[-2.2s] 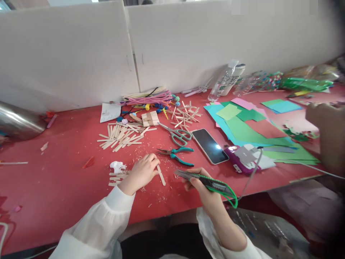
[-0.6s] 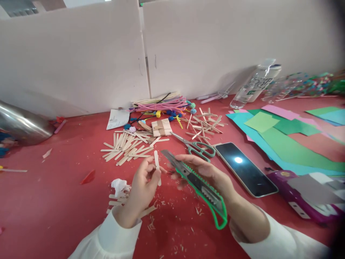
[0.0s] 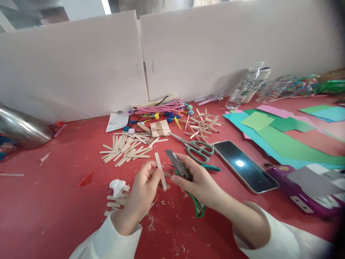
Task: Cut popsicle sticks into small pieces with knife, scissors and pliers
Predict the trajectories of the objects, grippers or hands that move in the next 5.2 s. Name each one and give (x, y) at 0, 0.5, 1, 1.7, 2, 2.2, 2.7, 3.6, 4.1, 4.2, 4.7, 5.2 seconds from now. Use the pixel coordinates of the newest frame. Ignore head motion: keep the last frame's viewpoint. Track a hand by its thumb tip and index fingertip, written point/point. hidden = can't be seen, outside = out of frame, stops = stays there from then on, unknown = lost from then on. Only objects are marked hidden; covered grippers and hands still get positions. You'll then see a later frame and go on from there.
green and black utility knife: (185, 181) (184, 181) (186, 194) (188, 195) (188, 196) (188, 197) (198, 202) (190, 194) stops
left hand: (163, 166)/(163, 171) (170, 174)/(169, 173) (162, 172)/(161, 173) (163, 174)/(163, 175) (162, 173)/(162, 175) (161, 174)/(163, 176) (163, 173)/(165, 170) (163, 173)/(164, 175) (161, 174)/(163, 174) stops
right hand: (172, 176)/(169, 158) (172, 178)/(169, 161) (182, 189)/(164, 169) (182, 189)/(163, 170) (182, 189)/(164, 170) (182, 192)/(164, 171) (178, 192)/(163, 166) (181, 188)/(162, 168) stops

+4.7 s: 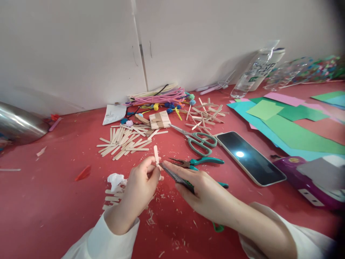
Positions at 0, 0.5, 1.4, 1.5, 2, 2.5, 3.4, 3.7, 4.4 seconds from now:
green and black utility knife: (191, 189) (191, 190) (199, 197) (203, 196) (206, 223) (205, 225) (206, 223) (222, 237) (305, 252)
wooden popsicle stick: (158, 163) (158, 164) (157, 163) (158, 164) (183, 199) (185, 194) (184, 204) (186, 209) (193, 214)
left hand: (159, 167)/(161, 170) (159, 168)/(163, 168) (161, 167)/(164, 164) (163, 167)/(163, 166) (198, 212)/(193, 214) (166, 206)/(170, 210) (175, 223)/(185, 210) (183, 236)/(190, 217) outside/(204, 227)
right hand: (181, 183)/(162, 162) (181, 183)/(162, 163) (174, 182)/(161, 161) (177, 178)/(165, 157) (192, 222)/(196, 182) (204, 222)/(193, 186) (205, 223)/(194, 187) (211, 229)/(202, 190) (254, 234)/(233, 223)

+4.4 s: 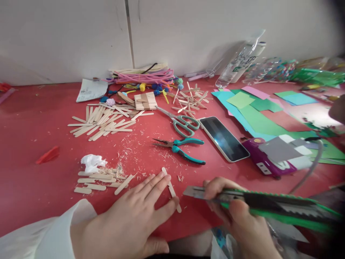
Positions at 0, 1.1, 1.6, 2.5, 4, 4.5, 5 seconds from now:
green and black utility knife: (261, 206) (226, 220) (224, 219) (218, 223) (230, 217) (214, 206) (224, 205)
left hand: (168, 245)/(181, 199) outside/(180, 202) outside/(179, 202) outside/(182, 200) (159, 254)/(181, 203) (158, 252)/(182, 203) (155, 252)/(180, 204)
right hand: (225, 197)/(206, 192) (189, 193)/(186, 196) (191, 194)/(188, 196) (183, 193)/(182, 207) (246, 227)/(210, 205) (223, 230)/(204, 216) (212, 208)/(190, 199)

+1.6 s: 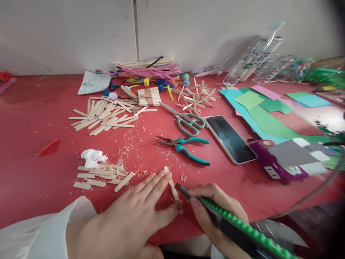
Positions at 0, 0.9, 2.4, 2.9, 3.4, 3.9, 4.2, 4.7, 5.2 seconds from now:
green and black utility knife: (231, 225) (224, 229) (237, 223) (219, 210) (230, 209) (221, 210) (229, 214) (228, 212) (219, 210)
left hand: outside/(181, 202) outside/(184, 201) (158, 254)/(183, 204) (157, 252)/(183, 204) (154, 252)/(182, 204) (153, 254)/(183, 202) (152, 249)/(182, 204) (156, 248)/(180, 202) (152, 247)/(179, 202)
right hand: (194, 195)/(191, 198) (187, 194)/(185, 209) (254, 235)/(215, 208) (228, 236)/(207, 219) (216, 211)/(193, 200) (238, 233)/(197, 205) (218, 215)/(190, 198) (231, 209)/(202, 192) (241, 220)/(199, 196)

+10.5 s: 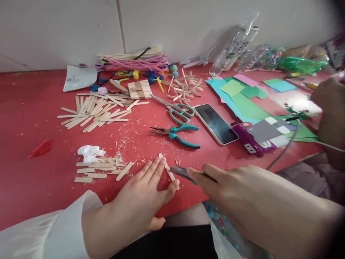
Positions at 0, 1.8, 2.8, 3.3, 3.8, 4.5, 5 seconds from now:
green and black utility knife: (209, 178) (209, 177) (222, 186) (208, 186) (206, 181) (208, 195) (225, 191)
right hand: (223, 202)/(215, 206) (222, 199)/(207, 194) (203, 185)/(189, 186) (219, 193)/(192, 180) (211, 192)/(201, 193) (216, 200)/(192, 188) (200, 184)/(197, 193)

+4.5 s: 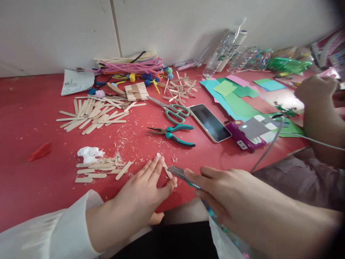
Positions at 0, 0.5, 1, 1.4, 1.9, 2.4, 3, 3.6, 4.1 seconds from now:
green and black utility knife: (202, 189) (217, 183) (202, 182) (201, 179) (203, 181) (210, 185) (208, 172) (174, 100) (178, 108)
wooden popsicle stick: (168, 170) (167, 170) (167, 170) (168, 171) (168, 171) (167, 171) (166, 168) (159, 165) (159, 165)
left hand: (154, 210)/(172, 180) (153, 212)/(174, 179) (155, 216)/(172, 179) (152, 215)/(173, 179) (155, 215)/(174, 178) (154, 212)/(174, 180) (160, 219)/(171, 178) (166, 231)/(170, 171) (154, 171)/(166, 156)
right hand: (210, 193)/(188, 183) (195, 178)/(192, 187) (217, 181)/(189, 177) (234, 187)/(197, 179) (224, 196)/(194, 188) (212, 201)/(196, 193) (212, 174)/(195, 158) (170, 105)/(167, 98) (173, 112)/(173, 104)

